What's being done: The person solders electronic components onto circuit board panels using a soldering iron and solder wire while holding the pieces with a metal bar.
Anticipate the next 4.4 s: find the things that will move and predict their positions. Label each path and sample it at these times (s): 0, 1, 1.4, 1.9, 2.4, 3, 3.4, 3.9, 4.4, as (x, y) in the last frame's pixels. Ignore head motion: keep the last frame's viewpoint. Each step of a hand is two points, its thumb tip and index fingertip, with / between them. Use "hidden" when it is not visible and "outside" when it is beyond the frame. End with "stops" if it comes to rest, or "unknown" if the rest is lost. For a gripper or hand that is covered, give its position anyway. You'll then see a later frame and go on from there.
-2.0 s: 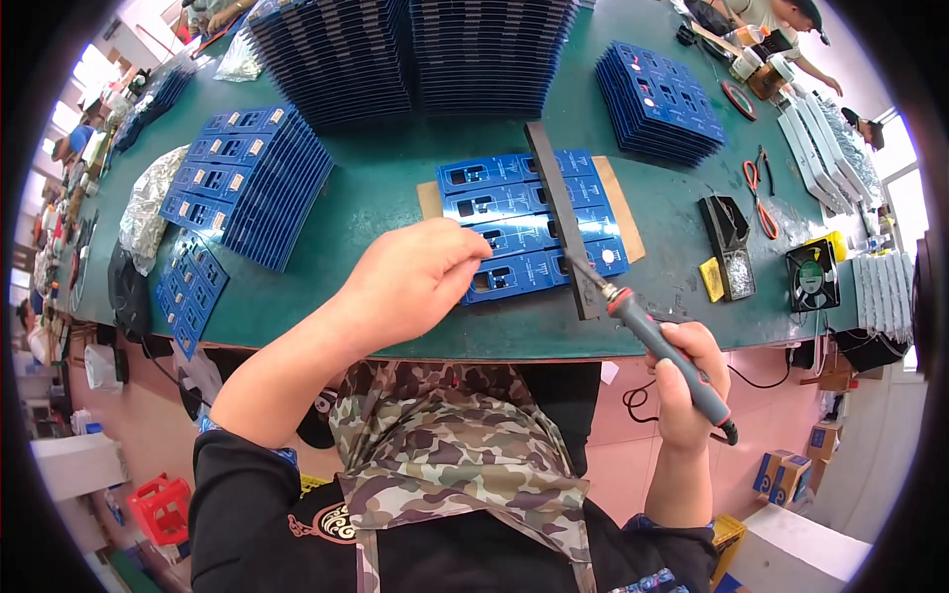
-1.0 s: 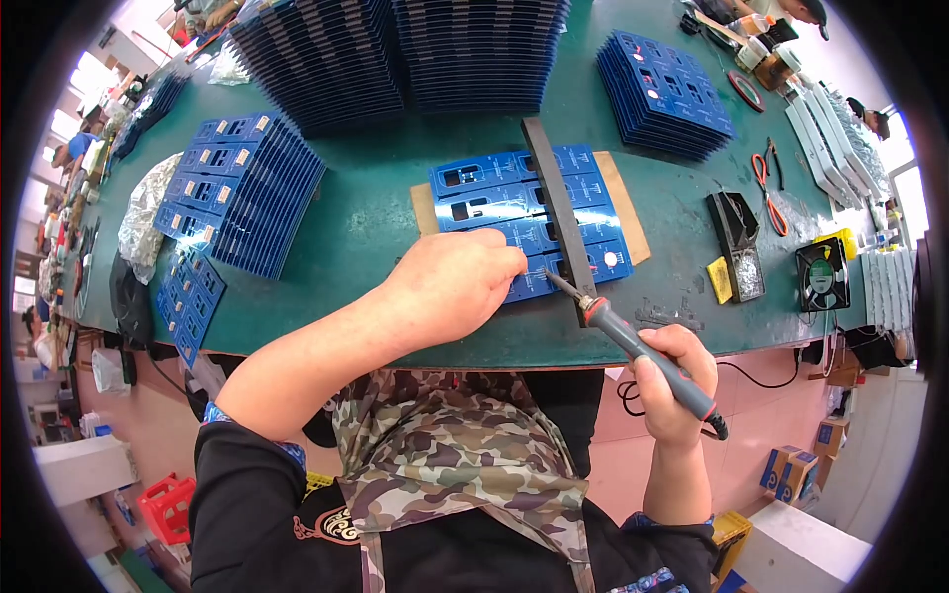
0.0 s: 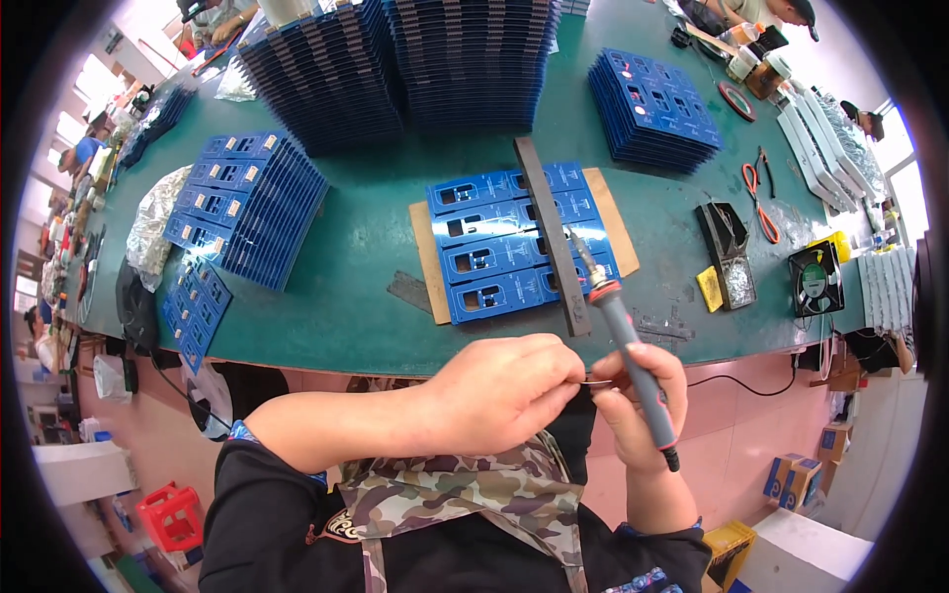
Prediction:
gray soldering iron: (626, 338) (699, 239) (663, 213) (651, 213) (652, 217) (653, 211) (652, 215) (654, 220) (682, 232)
thin solder wire: (587, 382) (526, 160) (542, 161) (546, 167) (555, 174) (554, 169) (558, 175) (565, 179) (585, 246)
left hand: (566, 396)/(572, 381) (513, 166)/(516, 160) (529, 159)/(528, 160) (530, 164)/(530, 167) (540, 173)/(539, 174) (537, 169)/(536, 172) (540, 174)/(539, 176) (547, 179)/(546, 182) (573, 252)/(574, 242)
right hand: (598, 398)/(634, 348) (711, 278)/(706, 234) (670, 225)/(668, 208) (658, 221)/(655, 208) (661, 226)/(657, 213) (659, 221)/(657, 206) (659, 223)/(655, 210) (663, 225)/(658, 212) (679, 270)/(689, 232)

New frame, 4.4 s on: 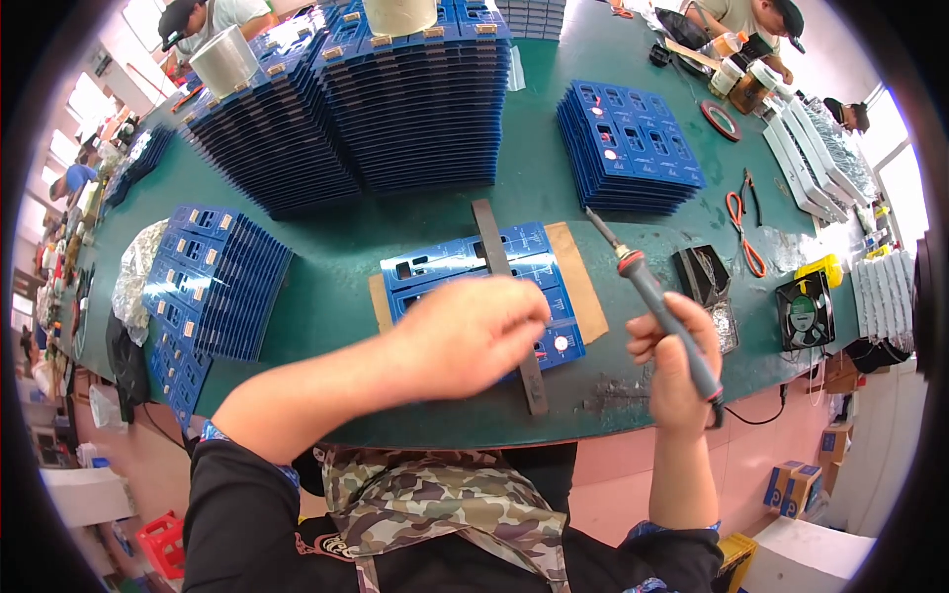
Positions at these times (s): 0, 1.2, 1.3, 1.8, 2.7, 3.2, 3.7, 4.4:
gray soldering iron: (655, 301) (641, 309) (639, 309) (638, 312) (665, 324) (628, 368) (662, 353) (647, 349)
thin solder wire: (547, 323) (528, 256) (529, 256) (535, 259) (541, 288) (584, 399) (528, 290) (539, 291)
left hand: (534, 331)/(536, 319) (513, 254)/(511, 258) (513, 257)/(511, 257) (517, 261)/(515, 263) (528, 299)/(527, 293) (568, 410)/(568, 400) (512, 290)/(516, 285) (524, 293)/(523, 289)
right hand: (649, 344)/(664, 298) (646, 318)/(644, 299) (645, 318)/(642, 299) (643, 321)/(639, 303) (670, 340)/(667, 313) (599, 394)/(625, 356) (668, 367)/(670, 338) (647, 359)/(650, 339)

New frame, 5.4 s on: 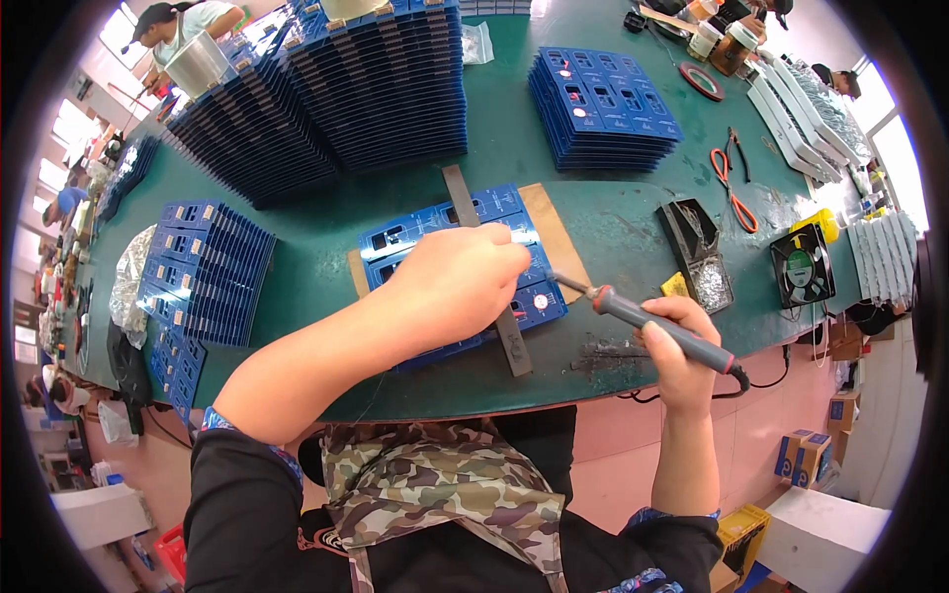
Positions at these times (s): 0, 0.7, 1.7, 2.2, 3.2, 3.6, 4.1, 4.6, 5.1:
gray soldering iron: (645, 320) (548, 270) (624, 279) (672, 299) (599, 286) (613, 286) (676, 339) (687, 360) (756, 141)
thin solder wire: (529, 267) (342, 388) (348, 381) (343, 376) (331, 330) (326, 328) (313, 380) (334, 404) (308, 386)
dark metal bar: (491, 273) (481, 267) (576, 262) (629, 310) stops
blue circuit board panel: (464, 279) (464, 279) (464, 279) (464, 279) (462, 274) (461, 272) (450, 424) (462, 462) (647, 69)
left hand: (501, 278)/(499, 275) (461, 319)/(459, 296) (470, 338)/(480, 287) (455, 320)/(464, 264) (364, 238)/(373, 230) (357, 227)/(364, 218) (370, 286)/(382, 262) (393, 310)/(404, 284) (332, 312)/(336, 316)
right hand: (652, 329)/(651, 310) (509, 310)/(532, 266) (593, 306)/(607, 280) (634, 321)/(657, 299) (575, 309)/(586, 277) (577, 313)/(600, 281) (619, 362)/(664, 314) (654, 388)/(691, 345) (729, 122)/(751, 123)

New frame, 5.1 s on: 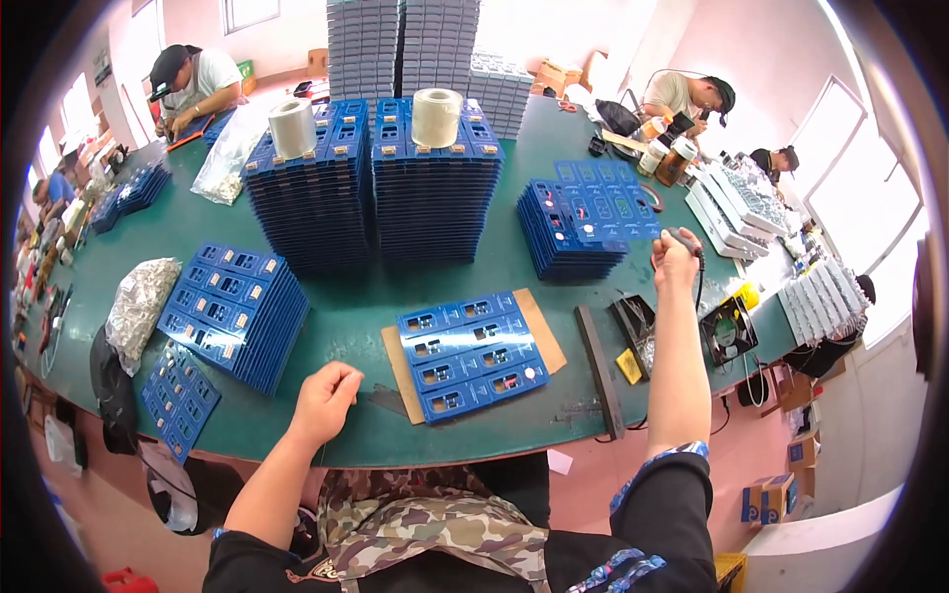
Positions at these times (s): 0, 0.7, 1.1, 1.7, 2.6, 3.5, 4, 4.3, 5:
gray soldering iron: (682, 242) (657, 242) (653, 249) (628, 363) (524, 346) (532, 358) (528, 380) (566, 352) (528, 327)
thin solder wire: (326, 442) (327, 444) (326, 447) (369, 431) (333, 435) (399, 397) (478, 415) (426, 371) (427, 306)
dark metal bar: (601, 371) (601, 371) (601, 371) (594, 362) (498, 340) (494, 344) stops
blue circuit board panel: (605, 203) (579, 209) stops
left hand: (356, 378)/(356, 383) (356, 382)/(360, 384) (354, 385)/(358, 387) (457, 382)/(455, 358) (368, 366)/(361, 370) (394, 387)/(399, 391) (468, 429)/(465, 427) (423, 370)/(420, 367) (421, 305)/(415, 308)
right hand: (661, 231)/(679, 228) (634, 237)/(652, 233) (631, 243)/(647, 236) (602, 383)/(622, 366) (511, 366)/(515, 349) (494, 383)/(514, 359) (494, 408)/(516, 395) (557, 376)/(559, 347) (526, 333)/(529, 326)

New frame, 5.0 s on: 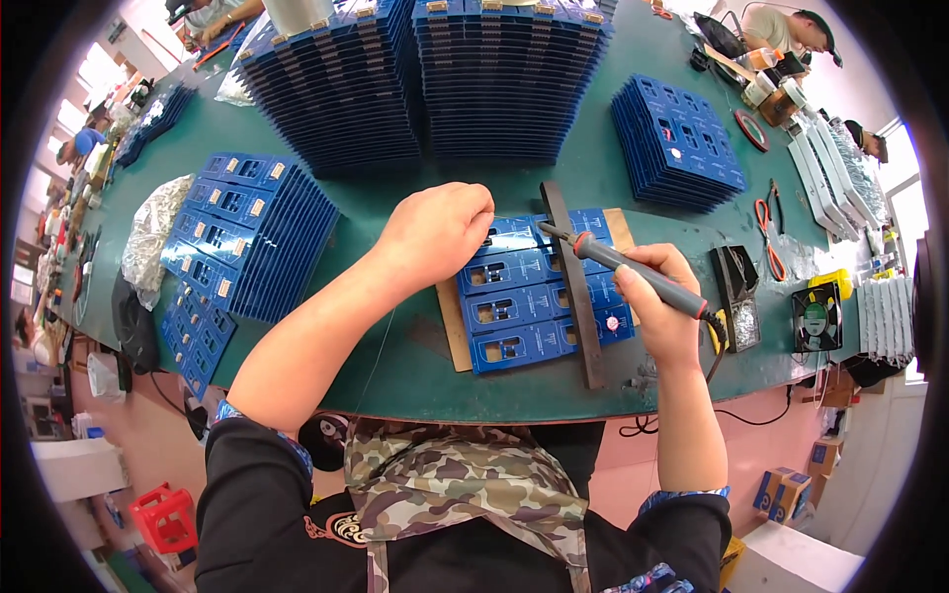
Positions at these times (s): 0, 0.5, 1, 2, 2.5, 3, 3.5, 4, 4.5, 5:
gray soldering iron: (623, 265) (617, 264) (615, 274) (815, 369) (806, 396) (756, 378) (735, 388) (750, 414) (750, 383) (748, 396)
thin solder wire: (494, 216) (499, 221) (505, 227) (390, 273) (392, 270) (398, 272) (397, 278) (408, 279) (424, 296) (430, 292)
left hand: (486, 216)/(478, 217) (490, 219)/(483, 220) (497, 225)/(490, 226) (385, 277)/(377, 281) (385, 271)/(377, 275) (392, 274)/(385, 280) (390, 279)/(383, 284) (403, 287)/(400, 288) (416, 306)/(413, 304) (418, 301)/(420, 296)
right hand: (619, 274)/(624, 263) (612, 273)/(618, 262) (615, 282)/(619, 272) (816, 387)/(826, 372) (804, 400)/(809, 396) (763, 388)/(767, 380) (727, 401)/(739, 390) (755, 423)/(758, 413) (755, 399)/(758, 387) (759, 428)/(766, 407)

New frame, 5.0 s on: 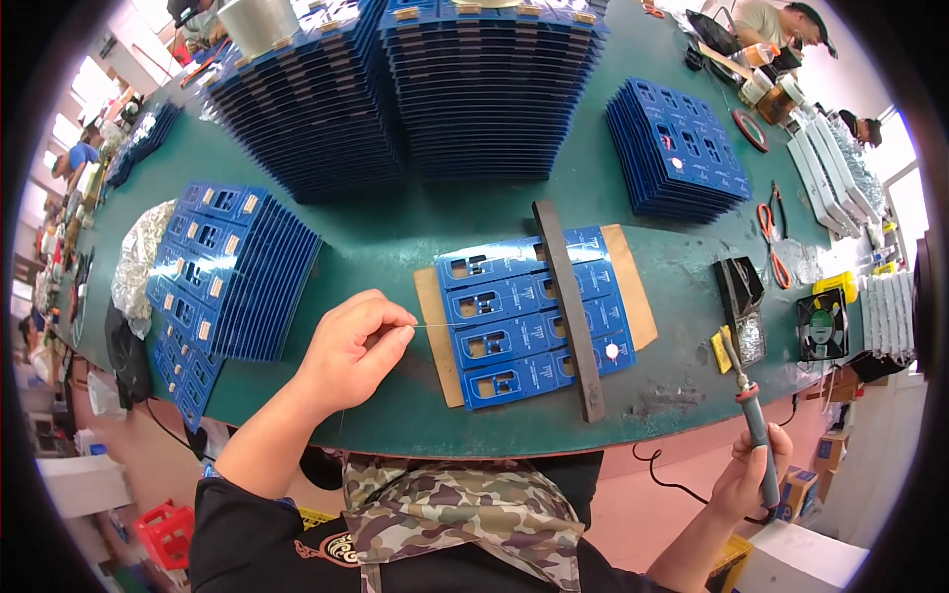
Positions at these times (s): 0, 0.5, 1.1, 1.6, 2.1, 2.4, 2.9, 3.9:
gray soldering iron: (753, 415) (712, 375) (676, 358) (620, 317) (606, 314) stops
thin solder wire: (417, 325) (447, 300) (462, 289) (492, 259) stops
left hand: (405, 335)/(407, 329) (438, 310)/(438, 302) (452, 298)/(450, 292) (481, 262)/(477, 259) (485, 261)/(481, 260) stops
right hand: (765, 448)/(772, 425) (736, 429)/(740, 381) (702, 405)/(711, 362) (632, 338)/(640, 319) (623, 339)/(628, 317) (618, 342)/(625, 321) stops

